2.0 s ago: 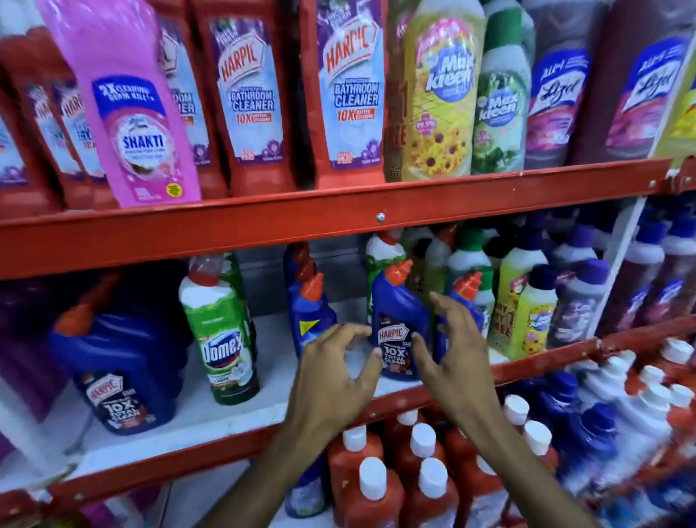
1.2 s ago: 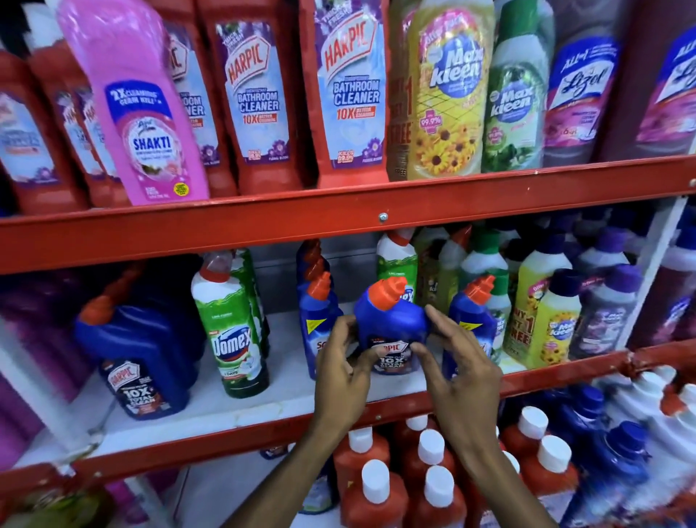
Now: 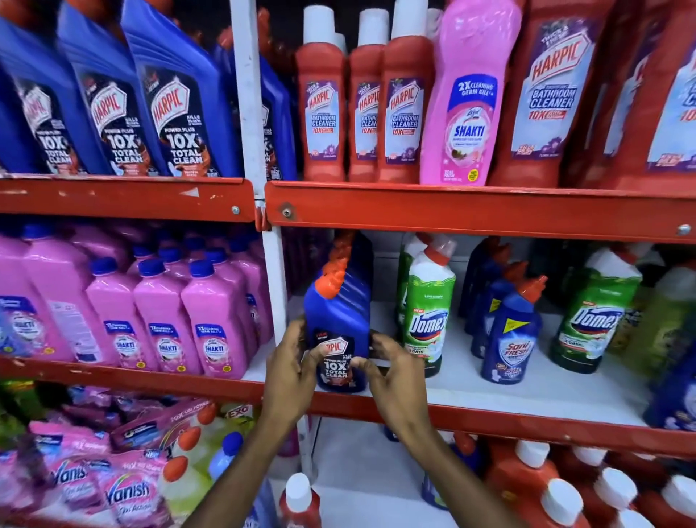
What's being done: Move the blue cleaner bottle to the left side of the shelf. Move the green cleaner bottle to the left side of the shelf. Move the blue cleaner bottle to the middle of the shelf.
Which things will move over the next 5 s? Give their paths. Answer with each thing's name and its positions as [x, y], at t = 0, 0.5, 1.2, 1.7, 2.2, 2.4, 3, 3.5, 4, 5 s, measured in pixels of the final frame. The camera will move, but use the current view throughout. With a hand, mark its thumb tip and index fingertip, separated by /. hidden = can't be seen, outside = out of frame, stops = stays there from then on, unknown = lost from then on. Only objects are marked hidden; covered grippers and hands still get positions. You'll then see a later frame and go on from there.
green Domex cleaner bottle: [594, 308] [594, 308] [594, 308] [596, 306] [603, 314] [619, 324] [508, 321] [431, 323] stops
left hand: [325, 341]/[321, 313] [337, 349]/[309, 308] [568, 377]/[572, 347] [575, 343]/[568, 313] [583, 351]/[577, 316] [588, 355]/[591, 317] [496, 363]/[480, 320] [422, 362]/[416, 327] [427, 361]/[402, 320] outside/[670, 360]
right hand: [351, 356]/[359, 333] [373, 368]/[384, 328] [584, 374]/[605, 336] [612, 347]/[618, 327] [594, 354]/[607, 330] [612, 367]/[618, 339] [517, 372]/[521, 339] [452, 370]/[448, 342] [460, 373]/[476, 335] outside

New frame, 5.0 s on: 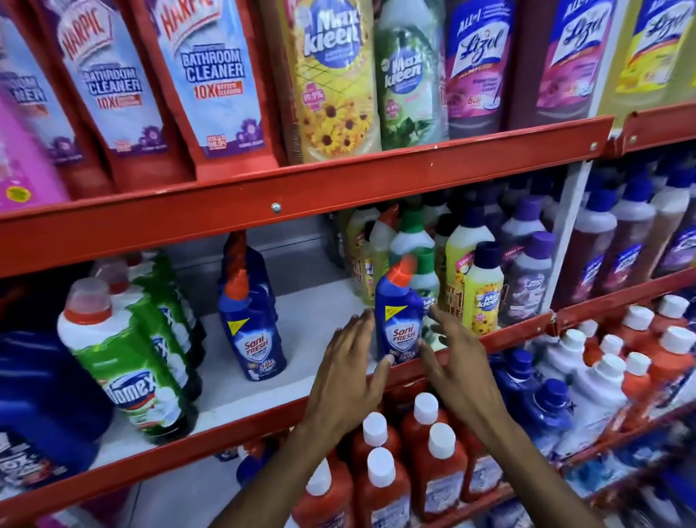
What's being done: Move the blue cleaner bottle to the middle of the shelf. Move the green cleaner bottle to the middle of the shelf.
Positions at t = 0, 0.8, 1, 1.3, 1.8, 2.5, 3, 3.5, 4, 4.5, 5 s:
green Domex cleaner bottle: [128, 370] [128, 370] [128, 370] [128, 370] [128, 370] [128, 370] [128, 370] [128, 370] [144, 361] [146, 360] [137, 367]
blue Sani Fresh cleaner bottle: [398, 314] [295, 332] [265, 343] [256, 354] stops
left hand: [390, 353]/[372, 310] [279, 358]/[268, 329] [249, 369]/[236, 342] [240, 375]/[230, 352] [219, 369]/[206, 345] [226, 361]/[246, 347] [236, 372]/[224, 351] [107, 432]/[89, 407] [139, 423]/[129, 389] [146, 421]/[130, 392] [75, 453]/[73, 427]
right hand: [420, 341]/[428, 305] [316, 352]/[312, 331] [286, 360]/[281, 341] [276, 366]/[272, 348] [287, 337]/[289, 316] [279, 332]/[263, 332] [300, 331]/[295, 314] [189, 404]/[181, 381] [167, 408]/[171, 373] [172, 404]/[173, 375] [169, 403]/[160, 382]

